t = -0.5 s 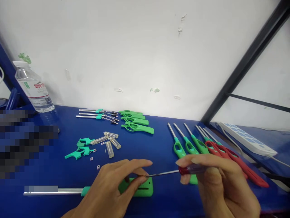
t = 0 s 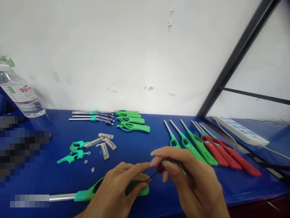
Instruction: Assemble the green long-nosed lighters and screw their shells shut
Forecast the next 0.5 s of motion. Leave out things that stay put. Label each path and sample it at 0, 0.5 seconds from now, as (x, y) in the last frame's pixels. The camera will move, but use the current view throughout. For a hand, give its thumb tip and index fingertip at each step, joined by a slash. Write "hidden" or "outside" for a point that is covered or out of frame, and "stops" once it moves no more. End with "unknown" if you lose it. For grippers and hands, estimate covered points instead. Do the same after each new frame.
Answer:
screwdriver with red and clear handle: (159, 169) (151, 164)
left hand: (143, 180)/(155, 166) (139, 188)/(148, 179)
right hand: (161, 160)/(151, 157) (147, 158)/(137, 151)

